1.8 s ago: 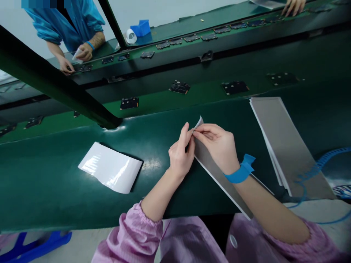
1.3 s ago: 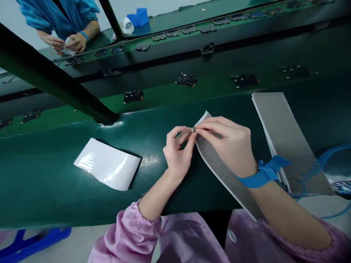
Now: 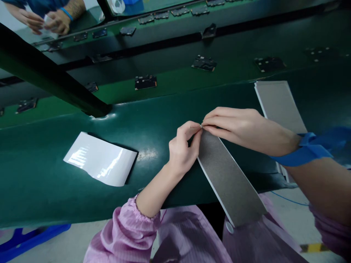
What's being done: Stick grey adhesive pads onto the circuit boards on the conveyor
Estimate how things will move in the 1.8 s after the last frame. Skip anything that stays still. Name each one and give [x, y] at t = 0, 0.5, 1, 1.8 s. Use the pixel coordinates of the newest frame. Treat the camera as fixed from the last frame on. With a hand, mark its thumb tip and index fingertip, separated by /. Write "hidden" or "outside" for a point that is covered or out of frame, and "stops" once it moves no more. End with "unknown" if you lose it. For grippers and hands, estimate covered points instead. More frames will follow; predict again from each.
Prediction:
right hand: [216, 123]/[201, 132] [212, 126]/[208, 138] [211, 126]/[204, 133] [208, 127]/[210, 131]

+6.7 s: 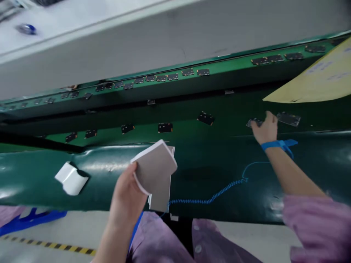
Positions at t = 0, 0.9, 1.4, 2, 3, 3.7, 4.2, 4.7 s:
grey adhesive pad sheet with white backing: [155, 167] [224, 189] [268, 181] [258, 185] [225, 173] [220, 174] [223, 167] [222, 168]
black circuit board: [256, 123] [296, 117] stops
left hand: [136, 159]/[146, 156] [247, 204]/[259, 205] [291, 205]/[314, 208] [289, 214]/[315, 223] [205, 153]/[204, 149] [213, 152]/[215, 154] [218, 143]/[220, 144] [225, 139]/[226, 143]
right hand: [247, 123]/[252, 122] [248, 195]/[245, 199] [304, 192]/[296, 195] [295, 196]/[296, 206] [229, 147]/[232, 153] [253, 118]/[252, 121] [262, 114]/[262, 116] [232, 138]/[232, 140]

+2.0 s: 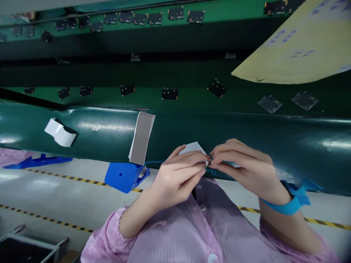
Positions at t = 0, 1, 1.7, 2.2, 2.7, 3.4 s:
grey adhesive pad sheet with white backing: [193, 152] [191, 142] [185, 142] [190, 137] [189, 137] [177, 147]
left hand: [202, 171]/[215, 177] [181, 124]/[181, 120] [187, 124]/[188, 125] [194, 116]/[196, 117] [201, 112]/[201, 116] [165, 119]/[164, 117]
right hand: [211, 161]/[209, 167] [200, 120]/[202, 126] [241, 92]/[240, 96] [254, 89]/[254, 91] [208, 112]/[209, 113] [217, 91]/[218, 94]

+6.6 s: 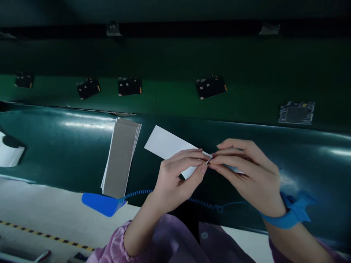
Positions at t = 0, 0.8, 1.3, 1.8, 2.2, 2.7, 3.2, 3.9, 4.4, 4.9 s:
grey adhesive pad sheet with white backing: [180, 152] [183, 153] [183, 152] [181, 155] [172, 160] hidden outside outside [149, 236] [156, 235]
black circuit board: [211, 87] [211, 87] [211, 87] [246, 84] [271, 92] outside stops
left hand: [206, 167]/[212, 171] [190, 154]/[190, 163] [191, 153]/[192, 162] [187, 153]/[190, 160] [172, 162]/[178, 165] unknown
right hand: [214, 161]/[210, 163] [237, 78]/[237, 82] [242, 76]/[244, 82] [234, 90]/[256, 73] [286, 85]/[273, 91] unknown

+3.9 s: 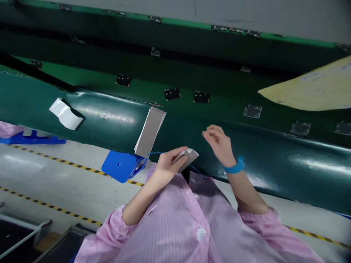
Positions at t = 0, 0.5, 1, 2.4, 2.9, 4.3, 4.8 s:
grey adhesive pad sheet with white backing: [187, 158] [180, 149] [183, 149] [188, 147] [187, 149] [196, 149] [195, 150]
black circuit board: [124, 80] [124, 80] [124, 80] [124, 80] [124, 80] [124, 80] [222, 102]
left hand: [185, 156]/[188, 149] [176, 146]/[177, 141] [179, 146]/[180, 140] [195, 155]/[194, 152] [188, 148]/[187, 146] [194, 148]/[189, 147] [195, 149]/[189, 146]
right hand: [204, 131]/[202, 133] [213, 97]/[212, 99] [217, 98]/[217, 99] [193, 149]/[195, 154] [207, 103]/[206, 105] unknown

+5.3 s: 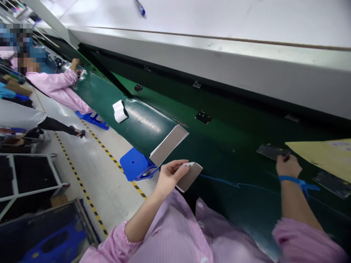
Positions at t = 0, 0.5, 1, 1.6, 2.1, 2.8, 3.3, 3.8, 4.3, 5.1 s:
grey adhesive pad sheet with white backing: [189, 175] [190, 179] [187, 167] [177, 160] [180, 153] [184, 153] [180, 156] [172, 160] [181, 181] [119, 134]
black circuit board: [271, 152] [284, 159] [284, 159] [284, 159] [284, 159] [284, 159] [284, 159] [284, 159] [284, 159] hidden
black circuit board: [203, 117] [203, 117] [203, 117] [203, 117] [203, 117] [203, 117] [225, 124] [242, 143] [254, 150] [254, 150]
left hand: [189, 166]/[188, 163] [195, 176]/[196, 167] [189, 175]/[193, 174] [179, 161]/[184, 160] [178, 151]/[181, 152] [181, 152]/[183, 152] [176, 154]/[177, 153] [172, 161]/[173, 161] [187, 178]/[189, 180] [114, 127]/[118, 134]
right hand: [275, 148]/[265, 143] [201, 176]/[194, 172] [194, 173]/[191, 172] [184, 160]/[185, 163] [232, 126]/[232, 131] [239, 132]/[240, 134] [226, 132]/[244, 129] [249, 144]/[256, 137] [186, 173]/[185, 177] [168, 104]/[169, 107]

